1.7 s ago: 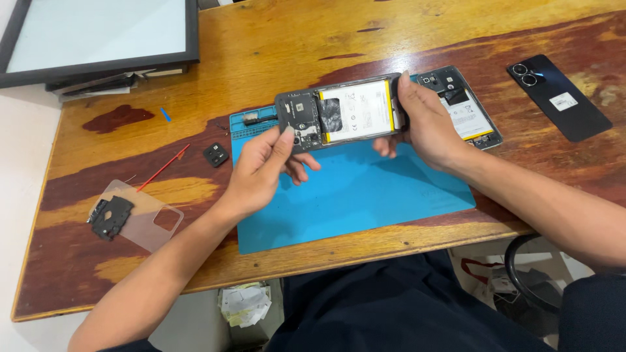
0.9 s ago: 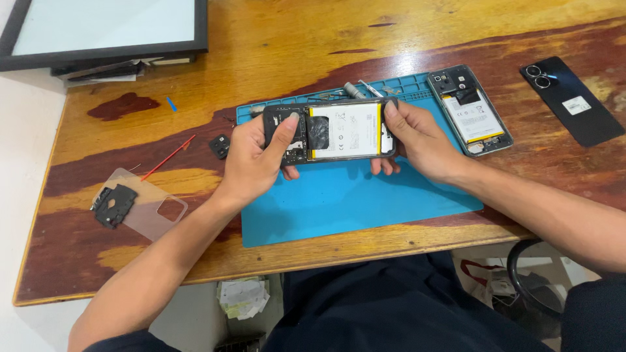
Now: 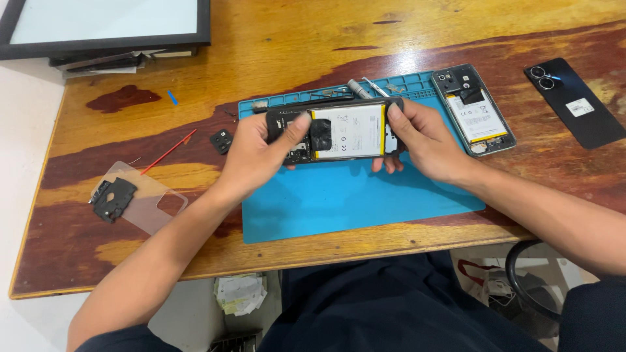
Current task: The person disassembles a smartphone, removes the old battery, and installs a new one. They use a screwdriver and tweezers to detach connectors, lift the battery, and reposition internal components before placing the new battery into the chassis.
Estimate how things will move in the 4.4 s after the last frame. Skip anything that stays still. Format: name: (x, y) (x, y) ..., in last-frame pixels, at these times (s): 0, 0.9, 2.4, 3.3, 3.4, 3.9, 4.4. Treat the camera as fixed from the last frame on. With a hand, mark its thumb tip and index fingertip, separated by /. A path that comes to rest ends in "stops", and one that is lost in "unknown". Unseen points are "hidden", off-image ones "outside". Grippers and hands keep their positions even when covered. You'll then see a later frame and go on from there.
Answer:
opened black smartphone with exposed battery: (335, 131) (340, 132) (356, 123) (346, 99) (347, 100) (336, 156) (344, 174)
left hand: (304, 118)/(312, 132) (275, 102)/(314, 142) (301, 122)/(322, 136) (307, 140)/(284, 69) (307, 143)/(287, 76) (326, 199)/(330, 123) (333, 211)/(340, 149)
right hand: (394, 107)/(371, 128) (400, 96)/(376, 128) (421, 76)/(389, 111) (406, 97)/(385, 106) (406, 96)/(385, 105) (362, 147)/(350, 117) (379, 204)/(364, 139)

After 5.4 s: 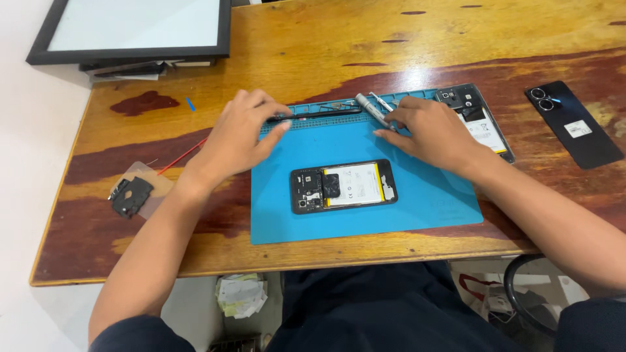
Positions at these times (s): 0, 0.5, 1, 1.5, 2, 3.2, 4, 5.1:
silver precision screwdriver: (376, 112) (383, 107) (406, 105) (414, 116) (417, 129) (438, 128) (419, 147) (410, 151)
left hand: (286, 128)/(287, 116) (313, 144)/(308, 137) (320, 132)/(317, 132) (342, 124)/(344, 137) (338, 130)/(342, 143) (359, 157)/(357, 152) (376, 214)/(375, 168) (373, 205)/(378, 169)
right hand: (380, 136)/(392, 123) (378, 123)/(388, 118) (382, 125)/(387, 123) (388, 127)/(401, 105) (394, 143)/(410, 125) (392, 139)/(403, 105) (380, 163)/(376, 125) (388, 163)/(382, 129)

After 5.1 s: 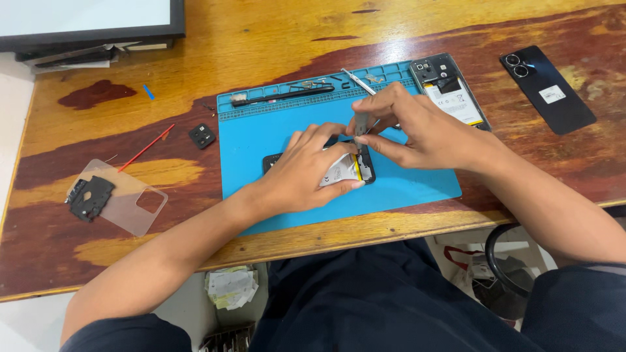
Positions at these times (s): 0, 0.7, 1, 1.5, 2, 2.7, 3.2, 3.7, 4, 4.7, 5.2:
silver precision screwdriver: (361, 124) (366, 114) (367, 113) (371, 104) (372, 103) (373, 96) (377, 88) (362, 115) (361, 112) (368, 98) (368, 96)
left hand: (354, 186)/(358, 149) (354, 181)/(351, 162) (356, 181)/(353, 159) (354, 180)/(352, 151) (354, 181)/(354, 163) (357, 170)/(355, 164) (354, 177)/(356, 158) (348, 189)/(349, 167) (346, 186)/(348, 167) (349, 183)/(358, 170) (354, 168)/(351, 163)
right hand: (366, 142)/(358, 107) (366, 136)/(365, 91) (367, 132)/(368, 86) (368, 121)/(376, 73) (367, 121)/(375, 72) (369, 112)/(377, 62) (373, 103)/(381, 51) (360, 130)/(358, 86) (360, 125)/(359, 80) (364, 113)/(369, 67) (363, 111)/(369, 63)

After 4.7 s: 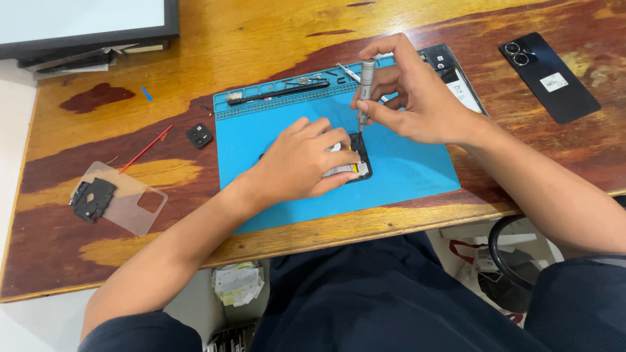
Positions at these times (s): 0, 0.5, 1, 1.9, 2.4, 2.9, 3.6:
silver precision screwdriver: (365, 92) (365, 90) (381, 78) (370, 105) (364, 104) (352, 115) (351, 122)
left hand: (349, 178)/(357, 165) (353, 164)/(350, 158) (326, 117)/(331, 128) (325, 114)/(332, 128) (342, 141)/(344, 134) (354, 180)/(355, 150) (355, 180)/(354, 149)
right hand: (361, 107)/(365, 60) (360, 106)/(364, 56) (372, 93)/(404, 54) (362, 117)/(392, 79) (358, 117)/(373, 76) (349, 134)/(340, 93) (353, 142)/(341, 104)

